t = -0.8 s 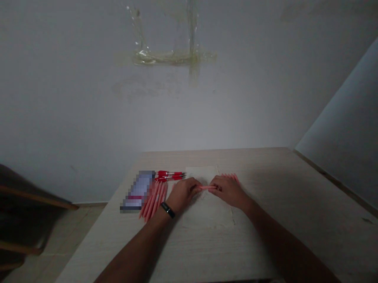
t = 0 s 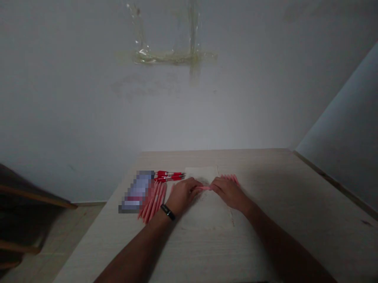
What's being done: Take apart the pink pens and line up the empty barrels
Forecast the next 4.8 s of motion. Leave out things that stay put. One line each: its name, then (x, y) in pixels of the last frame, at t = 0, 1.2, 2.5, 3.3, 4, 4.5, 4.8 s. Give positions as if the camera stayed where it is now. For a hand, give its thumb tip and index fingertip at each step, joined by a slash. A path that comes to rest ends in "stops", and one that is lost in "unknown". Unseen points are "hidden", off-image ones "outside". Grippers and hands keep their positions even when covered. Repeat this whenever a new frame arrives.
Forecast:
pink pen rear barrel: (209, 188) (210, 189) (217, 185) (216, 186) (214, 189) stops
pink pen front barrel: (201, 189) (200, 190) (193, 183) (195, 185) hidden hidden hidden
white pen refill: hidden hidden (207, 181) (206, 181) (204, 186) stops
left hand: (202, 189)/(203, 189) (201, 191)/(201, 190) (197, 184)/(196, 181) (197, 185)/(197, 183) (198, 187)/(201, 186) (200, 191)/(203, 189) (201, 191)/(205, 189)
right hand: (211, 186)/(213, 192) (210, 192)/(209, 190) (220, 189)/(213, 186) (217, 187)/(210, 185) (215, 189)/(210, 189) (214, 188)/(212, 188) (211, 189)/(207, 186)

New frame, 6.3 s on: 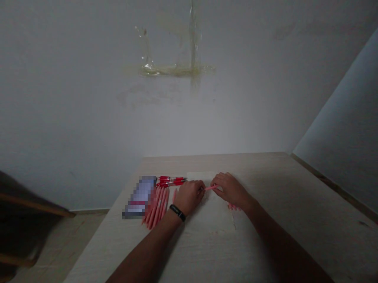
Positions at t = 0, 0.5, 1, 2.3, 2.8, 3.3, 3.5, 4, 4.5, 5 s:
right hand: (214, 188)/(213, 188) (213, 193)/(212, 192) (218, 188)/(216, 188) (219, 187)/(218, 186) (214, 191)/(215, 190) (219, 187)/(218, 184) (216, 190)/(215, 188) (216, 192)/(217, 193) (221, 193)/(221, 193) (221, 195)/(221, 195)

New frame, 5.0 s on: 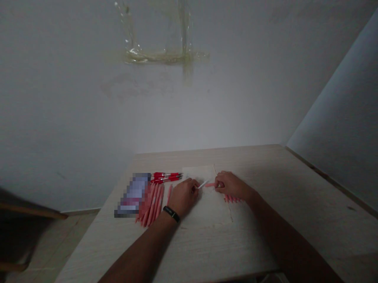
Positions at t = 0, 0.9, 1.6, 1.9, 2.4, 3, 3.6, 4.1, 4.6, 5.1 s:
white pen refill: (203, 184) (205, 192) (206, 196) stops
left hand: (196, 191)/(198, 189) (201, 194)/(206, 194) (195, 188)/(195, 187) (195, 188)/(193, 188) (195, 188)/(191, 191) (195, 188)/(191, 192) (196, 188)/(191, 193) (196, 189)/(192, 189) (202, 190)/(202, 188) (201, 190)/(202, 188)
right hand: (218, 189)/(218, 189) (211, 192)/(210, 191) (215, 192)/(215, 192) (215, 192)/(215, 192) (216, 194)/(215, 192) (216, 193)/(217, 194) (216, 192)/(216, 192) (214, 190)/(216, 191) (206, 188)/(206, 187) (211, 180)/(213, 179)

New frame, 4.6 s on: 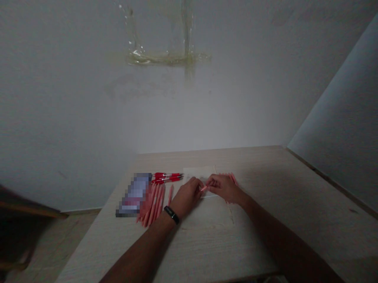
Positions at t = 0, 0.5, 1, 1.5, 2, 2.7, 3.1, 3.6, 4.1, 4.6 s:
right hand: (207, 189)/(207, 188) (212, 181)/(214, 180) (209, 184)/(213, 182) (205, 191)/(207, 189) (209, 189)/(209, 187) (209, 186)/(212, 185) (208, 185)/(212, 185) (210, 188)/(212, 189) (208, 189)/(211, 191) (211, 185)/(214, 188)

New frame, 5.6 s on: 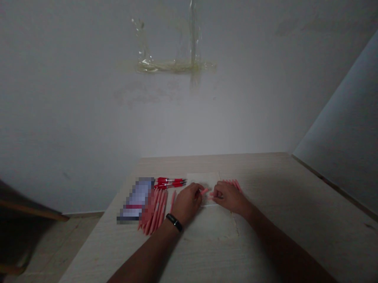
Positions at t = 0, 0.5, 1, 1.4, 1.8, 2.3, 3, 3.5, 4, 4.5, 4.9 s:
left hand: (200, 196)/(204, 192) (204, 194)/(204, 194) (205, 194)/(204, 195) (202, 197)/(207, 194) (203, 194)/(207, 188) (205, 192)/(206, 182) (205, 191)/(204, 188) (202, 194)/(205, 191) (201, 192)/(201, 188) (200, 195)/(200, 187) (202, 197)/(204, 192)
right hand: (215, 197)/(217, 199) (213, 198)/(216, 200) (211, 197)/(216, 201) (213, 189)/(213, 191) (212, 188)/(211, 193) (211, 193)/(209, 195) (211, 191)/(209, 193) (212, 189)/(214, 188) (211, 196)/(212, 196) (206, 201)/(210, 202) (218, 186)/(221, 189)

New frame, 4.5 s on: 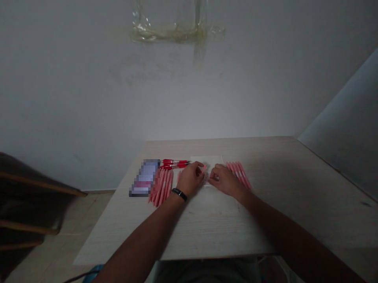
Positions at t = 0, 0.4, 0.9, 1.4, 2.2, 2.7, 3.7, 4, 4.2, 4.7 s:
left hand: (203, 174)/(204, 167) (205, 176)/(207, 172) (205, 177)/(207, 176) (192, 158)/(190, 164) (194, 163)/(196, 163) (195, 165)/(198, 163) (200, 169)/(202, 167) (201, 171)/(204, 170) (201, 173)/(205, 172) (209, 174)/(206, 178)
right hand: (209, 179)/(213, 181) (221, 166)/(224, 169) (222, 167)/(224, 170) (234, 162)/(237, 165) (235, 156)/(242, 164) (236, 157)/(238, 162) (237, 158)/(237, 159) (237, 158)/(236, 159) (235, 160)/(235, 160) (219, 174)/(221, 175)

